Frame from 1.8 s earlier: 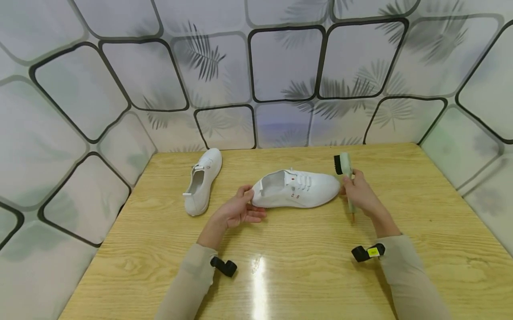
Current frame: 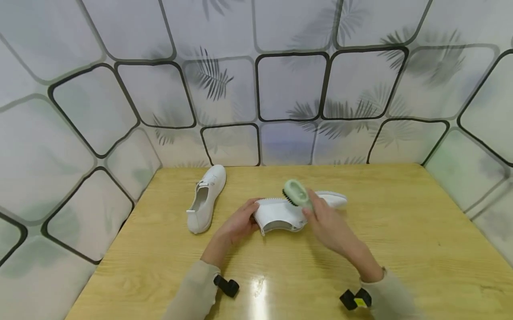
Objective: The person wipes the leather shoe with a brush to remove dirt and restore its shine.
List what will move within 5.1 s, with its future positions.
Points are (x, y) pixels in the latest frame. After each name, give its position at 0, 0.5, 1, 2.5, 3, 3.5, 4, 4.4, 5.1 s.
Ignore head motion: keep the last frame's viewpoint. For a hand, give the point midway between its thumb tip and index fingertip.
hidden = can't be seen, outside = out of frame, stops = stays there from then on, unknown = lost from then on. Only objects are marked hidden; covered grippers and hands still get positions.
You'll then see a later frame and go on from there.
white leather shoe: (293, 214) (302, 201) (305, 203) (307, 204) (305, 205) (297, 204) (295, 214) stops
pale green shoe brush: (305, 202) (280, 212) (279, 207) (284, 207) (277, 212) (288, 211) (300, 204) (300, 203) (294, 208)
right hand: (305, 196) (281, 208) (279, 206) (282, 205) (278, 208) (287, 207) (295, 204) stops

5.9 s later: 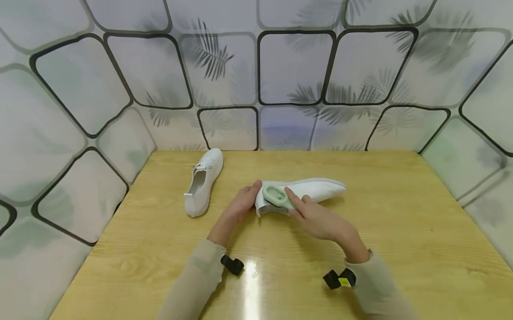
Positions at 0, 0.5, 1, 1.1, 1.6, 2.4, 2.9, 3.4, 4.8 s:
pale green shoe brush: (288, 202) (291, 192) (300, 187) (289, 191) (291, 193) (299, 191) (299, 195) (300, 194) (311, 188)
right hand: (291, 197) (292, 193) (300, 192) (293, 190) (294, 194) (302, 192) (301, 194) (301, 194) (312, 189)

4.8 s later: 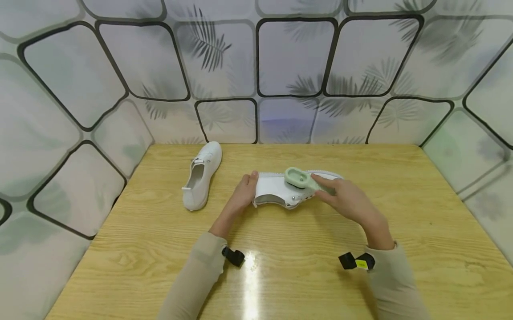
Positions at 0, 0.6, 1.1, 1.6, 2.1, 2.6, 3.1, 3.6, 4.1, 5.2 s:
pale green shoe brush: (310, 182) (305, 185) (313, 185) (320, 179) (313, 180) (310, 185) (320, 183) (330, 182) (335, 182) (350, 179)
right hand: (311, 184) (310, 186) (316, 185) (322, 182) (318, 182) (316, 185) (324, 183) (331, 182) (335, 182) (351, 179)

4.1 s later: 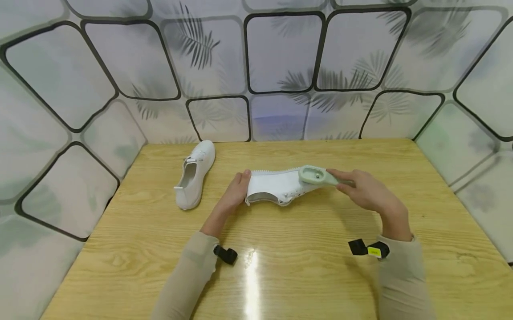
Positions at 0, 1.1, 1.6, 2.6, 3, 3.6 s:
pale green shoe brush: (327, 178) (342, 174) (299, 181) (330, 177) (298, 179) hidden
right hand: (326, 178) (342, 174) (307, 179) (328, 177) (304, 178) unknown

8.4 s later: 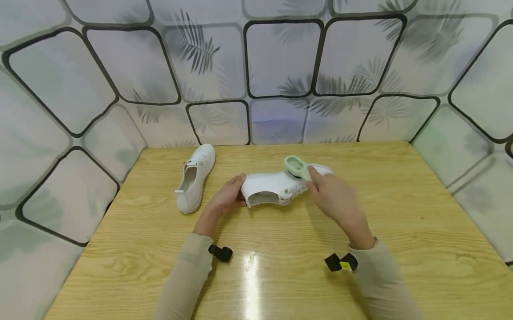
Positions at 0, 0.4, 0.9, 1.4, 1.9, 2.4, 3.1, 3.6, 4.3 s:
white leather shoe: (285, 186) (286, 186) (284, 188) (285, 188) (283, 184) (279, 180) (275, 186) stops
pale green shoe brush: (294, 178) (311, 172) (297, 177) (299, 175) (334, 171) (335, 170) (334, 179) (337, 186) (342, 191)
left hand: (247, 179) (248, 179) (247, 179) (248, 178) (245, 181) (243, 184) (240, 187) (234, 185) (240, 190)

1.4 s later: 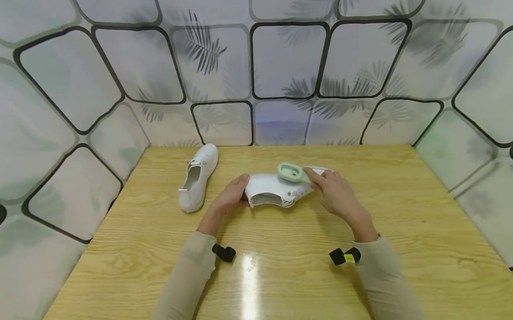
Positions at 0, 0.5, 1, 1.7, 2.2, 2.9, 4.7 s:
white leather shoe: (288, 188) (287, 184) (282, 181) (279, 186) stops
pale green shoe brush: (302, 176) (337, 172) (338, 172) (337, 181) (340, 188) (345, 193) (348, 203)
left hand: (252, 179) (249, 181) (247, 184) (243, 187) (237, 185) (244, 190) (244, 185)
right hand: (313, 175) (342, 172) (341, 174) (337, 181) (344, 188) (344, 205) unknown

